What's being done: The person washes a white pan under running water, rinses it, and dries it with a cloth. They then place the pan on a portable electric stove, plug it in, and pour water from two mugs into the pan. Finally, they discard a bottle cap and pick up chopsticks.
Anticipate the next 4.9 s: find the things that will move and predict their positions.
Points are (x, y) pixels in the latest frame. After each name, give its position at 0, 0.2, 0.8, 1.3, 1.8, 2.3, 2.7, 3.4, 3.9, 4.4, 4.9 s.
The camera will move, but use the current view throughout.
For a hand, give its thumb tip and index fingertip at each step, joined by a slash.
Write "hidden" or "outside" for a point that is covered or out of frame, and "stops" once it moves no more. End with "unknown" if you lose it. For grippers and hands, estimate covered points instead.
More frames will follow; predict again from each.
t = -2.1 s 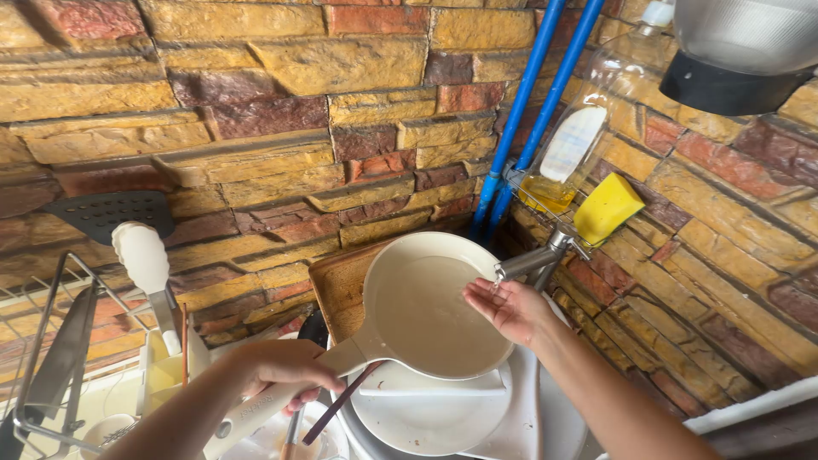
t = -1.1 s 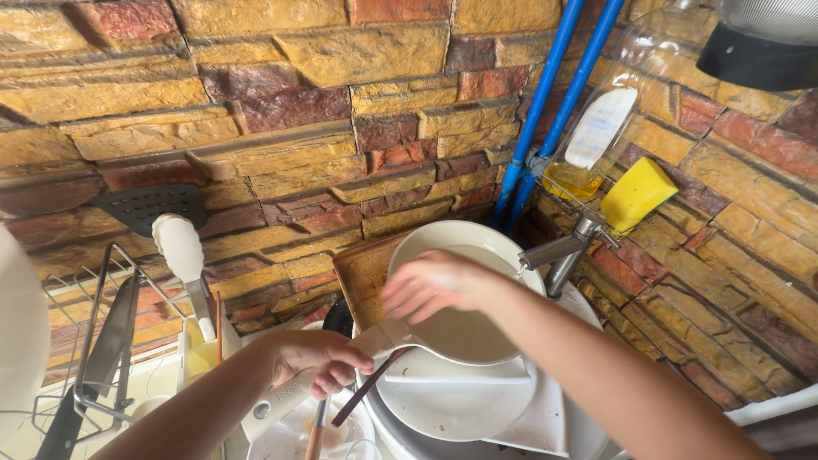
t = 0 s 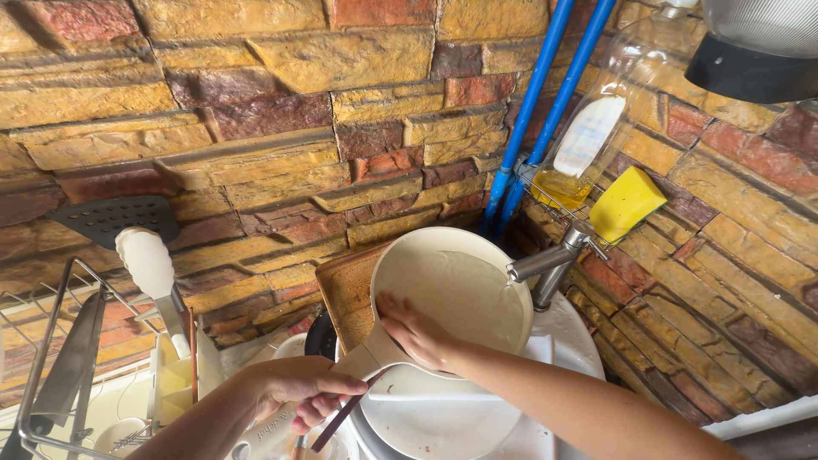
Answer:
white frying pan: (444, 308) (447, 307) (445, 309) (443, 310) (436, 305) (436, 310) (434, 311) (431, 304) stops
left hand: (366, 390)/(335, 403) (369, 389)/(338, 404) (365, 391)/(334, 402) (359, 394)/(327, 402) (355, 398)/(330, 407) (357, 399)/(335, 412) (359, 401)/(329, 411) (352, 398)/(317, 403) (357, 397)/(333, 405) (355, 395)/(338, 404) (356, 395)/(328, 404)
right hand: (388, 324)/(381, 299) (425, 357)/(415, 355) (472, 284)/(473, 266) (420, 288)/(428, 252) (376, 278)/(401, 253) (401, 355)/(388, 338) (465, 340)/(482, 359) (394, 262)/(414, 240) (365, 306)/(368, 280) (462, 342)/(455, 346) (435, 323)/(444, 331)

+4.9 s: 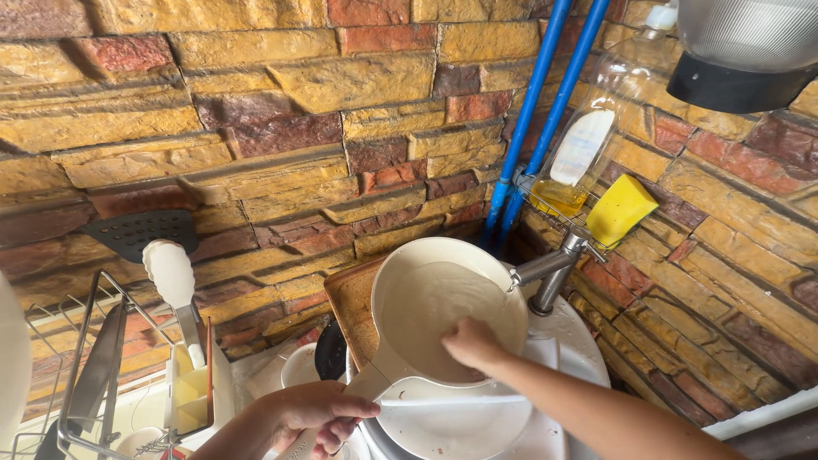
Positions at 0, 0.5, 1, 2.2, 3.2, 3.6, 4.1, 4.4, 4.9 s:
white frying pan: (442, 317) (440, 317) (444, 318) (434, 289) (450, 241) (447, 299) (471, 328) (471, 331) (467, 348)
metal faucet lever: (588, 247) (588, 247) (588, 247) (588, 247) (588, 247) (588, 247) (617, 241) (621, 249) (607, 257)
left hand: (376, 411)/(349, 420) (371, 418)/(353, 428) (374, 414)/(354, 423) (350, 420)/(334, 424) (342, 386)/(323, 364) (373, 436)/(356, 441) outside/(383, 459) outside outside/(396, 417)
right hand: (448, 337)/(457, 345) (398, 283)/(393, 261) (456, 304)/(464, 269) (539, 293)/(523, 290) (511, 293)/(526, 293) (596, 278)/(596, 277) (624, 250)/(621, 242) (641, 245)/(642, 250) (460, 326)/(461, 293)

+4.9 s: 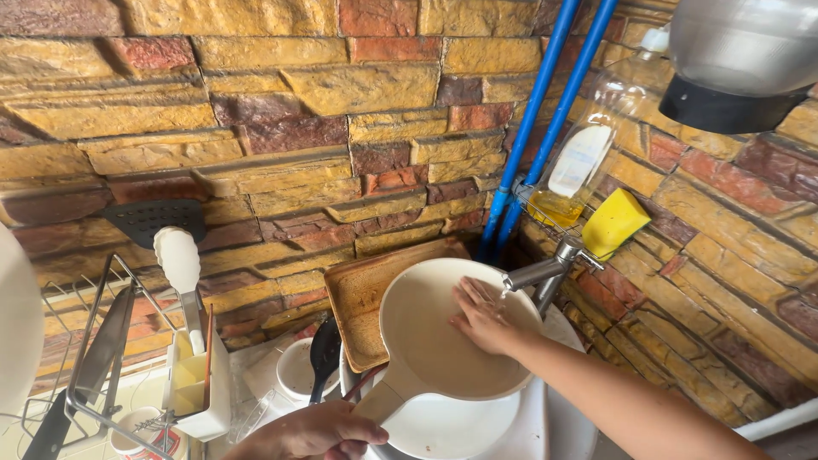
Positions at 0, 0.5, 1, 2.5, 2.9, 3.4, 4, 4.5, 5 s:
left hand: (375, 437)/(386, 393) (384, 442)/(373, 450) (384, 434)/(381, 437) (381, 438)/(374, 442) (384, 439)/(379, 442) (383, 437)/(373, 440) (359, 411)/(339, 411) (370, 420)/(354, 418) (376, 420)/(364, 422)
right hand: (451, 318)/(454, 288) (415, 315)/(437, 283) (420, 327)/(425, 290) (494, 325)/(496, 327) (434, 330)/(433, 292) (437, 315)/(448, 279) (430, 344)/(425, 302) (421, 298)/(447, 273) (390, 337)/(390, 313)

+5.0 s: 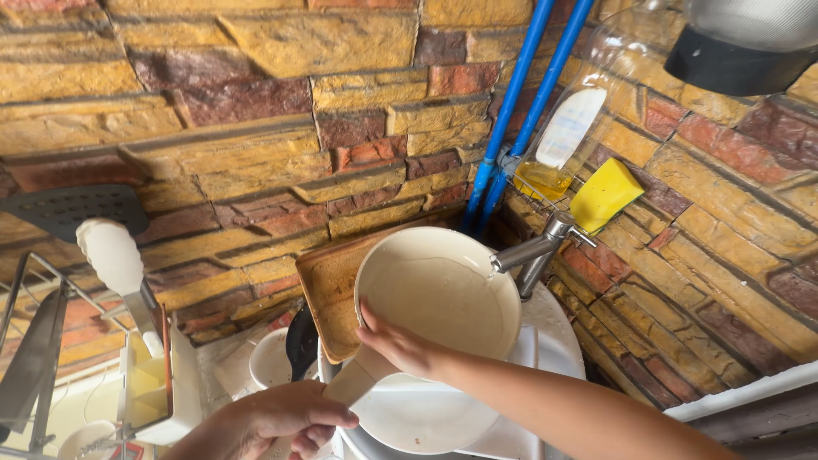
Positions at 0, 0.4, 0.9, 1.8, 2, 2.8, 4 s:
white frying pan: (431, 308) (441, 318) (439, 320) (394, 262) (392, 232) (408, 236) (435, 312)
left hand: (353, 420)/(340, 423) (357, 420)/(342, 427) (349, 428)/(341, 433) (316, 393)/(298, 401) (292, 378)/(280, 365) (322, 384)/(309, 365) (367, 444)/(356, 444)
right hand: (366, 328)/(366, 300) (500, 374)/(479, 373) (432, 276)/(430, 258) (496, 291)/(484, 286) (485, 280)/(475, 275) (503, 288)/(502, 276) (604, 240)/(600, 239)

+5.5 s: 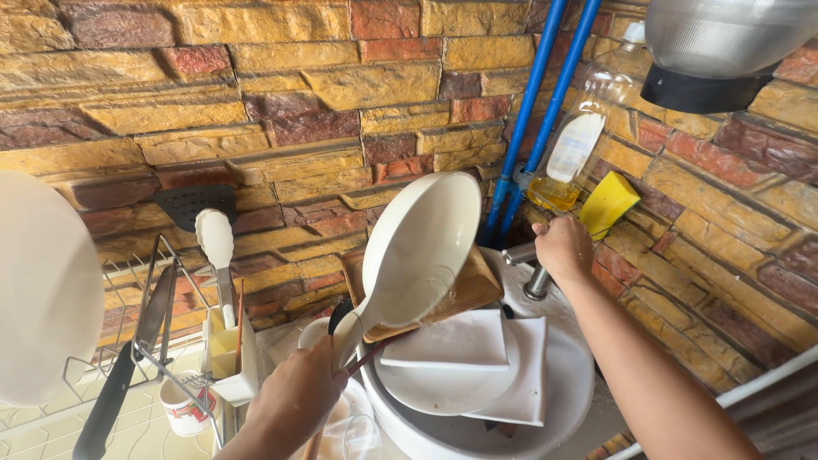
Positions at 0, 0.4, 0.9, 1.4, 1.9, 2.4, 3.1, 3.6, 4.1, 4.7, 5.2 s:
white frying pan: (417, 256) (404, 248) (381, 291) outside hidden hidden outside outside outside outside outside
metal faucet lever: (550, 230) (583, 206) stops
left hand: (340, 374)/(324, 366) (323, 374)/(308, 356) outside outside unknown
right hand: (535, 224)/(548, 240) (566, 281)/(567, 285) (547, 326)/(543, 326) (498, 416)/(490, 421) unknown

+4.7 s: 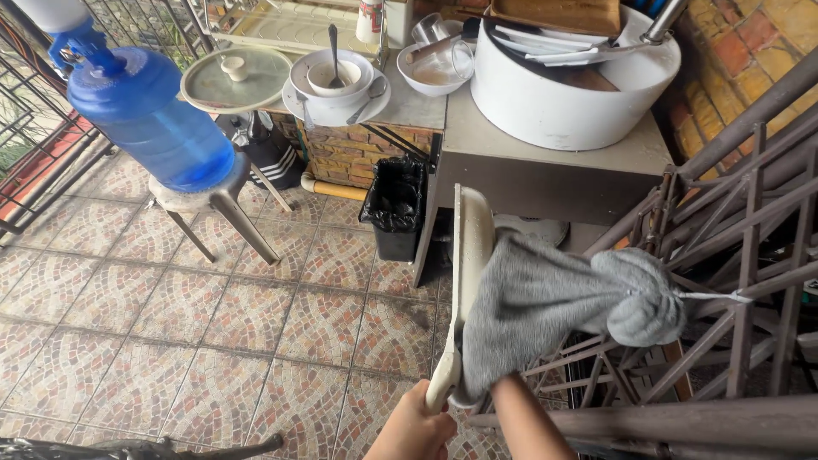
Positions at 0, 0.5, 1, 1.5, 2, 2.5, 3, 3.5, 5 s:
white frying pan: (470, 262) (468, 259) (507, 305) (495, 275) (479, 268) (471, 287) (482, 291) (532, 314) (388, 270)
gray hand towel: (562, 304) (559, 270) (606, 269) (590, 300) (573, 335) (584, 254) (597, 258) (624, 268) (592, 354)
left hand: (448, 425)/(449, 405) (443, 421)/(445, 398) outside/(449, 439) outside/(453, 424) (439, 423)/(440, 394) (434, 428)/(435, 399) (435, 430)/(436, 396) (439, 433)/(441, 395) (383, 431)/(385, 415)
right hand: (484, 304)/(482, 300) (473, 276)/(480, 269) (543, 229)/(538, 222) (522, 280)/(513, 270) (483, 333)/(479, 326) (550, 209)/(534, 194) (568, 213)/(555, 202) (591, 208)/(575, 200) (509, 389)/(500, 386)

